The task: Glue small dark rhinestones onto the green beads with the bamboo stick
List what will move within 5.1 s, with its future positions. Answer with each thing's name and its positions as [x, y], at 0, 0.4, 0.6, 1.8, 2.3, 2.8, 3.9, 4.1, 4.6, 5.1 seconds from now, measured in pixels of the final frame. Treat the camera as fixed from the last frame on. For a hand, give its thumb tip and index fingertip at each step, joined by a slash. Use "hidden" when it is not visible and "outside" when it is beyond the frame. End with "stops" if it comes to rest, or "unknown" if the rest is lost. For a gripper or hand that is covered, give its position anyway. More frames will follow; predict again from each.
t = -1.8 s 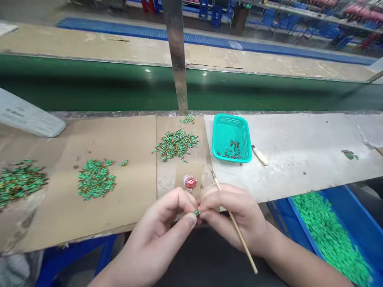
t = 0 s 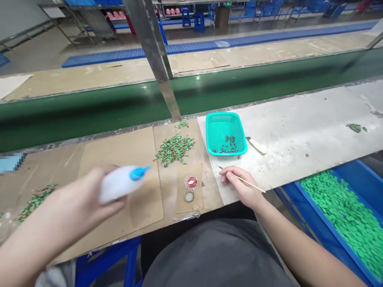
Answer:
bamboo stick: [243, 180] [245, 181] [246, 182] [246, 181] [248, 186] [249, 185] [223, 165] [219, 169] [217, 171] [218, 173]
white glue bottle with blue nozzle: [121, 182] [165, 190] [167, 188] [147, 181] [31, 150] [16, 151] [65, 158] stops
small green bead: hidden hidden hidden hidden hidden hidden [158, 189] [173, 198] [175, 204] [175, 200]
left hand: [121, 192]/[114, 176] [143, 198]/[149, 191] [144, 196]/[154, 186] [141, 191]/[136, 178] [50, 137]/[35, 133] [84, 157]/[75, 153] [162, 186]/[159, 189] [177, 198]/[173, 202] [176, 204]/[174, 207] [178, 197]/[175, 208]
right hand: [224, 171]/[220, 177] [226, 172]/[221, 176] [226, 172]/[221, 176] [226, 172]/[220, 177] [228, 175]/[223, 181] [228, 176]/[224, 181] [213, 173]/[214, 176] [205, 171]/[211, 176] [201, 176]/[208, 176] [202, 179]/[209, 181]

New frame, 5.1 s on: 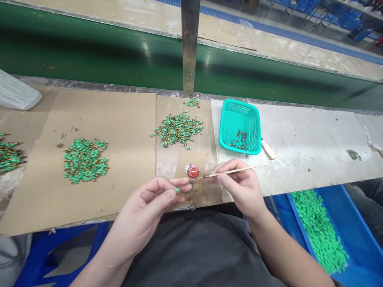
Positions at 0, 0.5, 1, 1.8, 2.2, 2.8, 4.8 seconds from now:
bamboo stick: [235, 171] [247, 194] [248, 198] [254, 200] [254, 199] [255, 201] [234, 131]
small green bead: [177, 190] [186, 207] [186, 207] [186, 211] [187, 211] [188, 211] hidden
left hand: [182, 188]/[174, 199] [188, 201]/[184, 211] [188, 202]/[183, 213] [189, 208]/[186, 215] [191, 208]/[187, 215] [187, 205]/[185, 215] unknown
right hand: [215, 173]/[220, 176] [218, 202]/[224, 201] [213, 208]/[215, 208] [214, 214]/[216, 211] [213, 211]/[216, 212] [213, 213]/[218, 215] [219, 136]/[221, 134]

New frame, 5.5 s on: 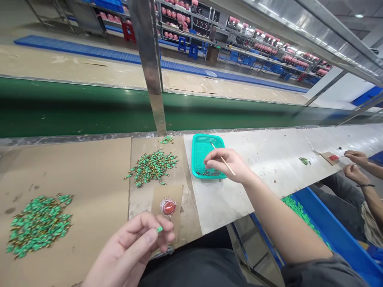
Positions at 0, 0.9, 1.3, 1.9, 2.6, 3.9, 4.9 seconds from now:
bamboo stick: [223, 159] [213, 234] [210, 237] [210, 234] [208, 239] [230, 215] [228, 209]
right hand: [202, 164]/[205, 166] [176, 239]/[176, 247] [179, 238]/[173, 248] [178, 239]/[173, 245] [178, 246]/[173, 256] [217, 208]/[203, 213] [208, 198]/[205, 204]

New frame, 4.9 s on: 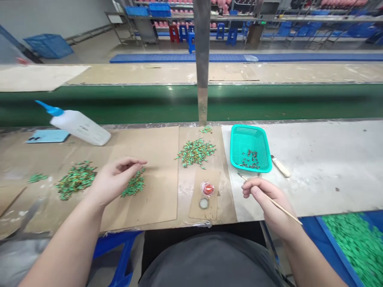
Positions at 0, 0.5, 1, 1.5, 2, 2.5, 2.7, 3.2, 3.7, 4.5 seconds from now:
bamboo stick: [271, 200] [244, 180] [236, 178] [236, 179] [248, 196] [248, 199] [249, 199] [250, 199] [253, 200] [258, 202]
small green bead: hidden [182, 189] [193, 199] [194, 199] [204, 215] [205, 217] [206, 217] [205, 218] stops
left hand: [149, 159]/[144, 164] [190, 191]/[182, 192] [196, 202]/[191, 208] [199, 200]/[194, 206] [209, 210]/[205, 220] [210, 213]/[206, 221] [210, 214]/[206, 223] [208, 216]/[208, 222] [208, 216]/[207, 223] [209, 216]/[206, 225]
right hand: [248, 185]/[244, 190] [232, 179]/[227, 182] [224, 178]/[226, 182] [224, 181]/[227, 183] [232, 205]/[234, 203] [231, 207]/[233, 204] [230, 209]/[231, 205] [232, 211]/[234, 204] [229, 215]/[231, 207] [227, 217]/[226, 212]

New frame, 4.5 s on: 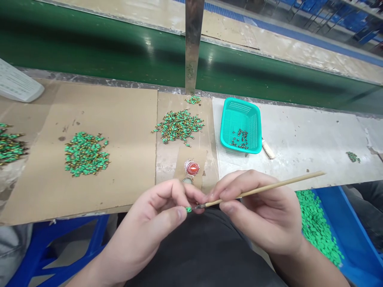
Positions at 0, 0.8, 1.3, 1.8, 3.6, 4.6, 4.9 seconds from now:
bamboo stick: [259, 190] [259, 193] [259, 189] [258, 188] [237, 129] [241, 208] [239, 210]
small green bead: [189, 210] [190, 209] [189, 209] [189, 209] hidden [195, 215] [196, 214]
right hand: [216, 206]/[218, 204] [215, 209]/[219, 206] [220, 205]/[225, 202] [217, 205]/[224, 200] [226, 131]/[229, 130] [198, 217]/[204, 225] [202, 215]/[201, 227]

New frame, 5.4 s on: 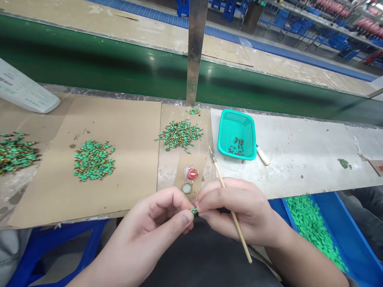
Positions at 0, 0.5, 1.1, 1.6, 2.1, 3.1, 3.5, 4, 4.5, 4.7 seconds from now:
bamboo stick: [231, 207] [235, 204] [236, 210] [234, 206] [236, 209] [231, 204] [255, 193] [259, 195] [251, 181] [236, 167]
small green bead: [194, 211] [196, 210] [197, 211] [194, 205] [195, 206] [195, 201] hidden hidden hidden hidden
small dark rhinestone: [200, 211] [201, 209] [201, 211] [199, 204] [200, 206] [199, 201] hidden hidden hidden hidden
left hand: [198, 207]/[191, 224] [196, 210]/[191, 221] [182, 212]/[194, 219] [194, 205]/[191, 217] [189, 206]/[192, 215] [194, 202]/[194, 212] [179, 157]/[176, 165] [127, 143]/[121, 139] [121, 145]/[115, 147] [140, 158]/[131, 163]
right hand: [199, 213]/[198, 223] [198, 213]/[201, 211] [199, 213]/[199, 218] [198, 206]/[200, 211] [199, 208]/[201, 213] [197, 199]/[199, 207] [247, 176]/[218, 184] [236, 180]/[229, 184] [229, 175]/[218, 174] [220, 165]/[213, 169]

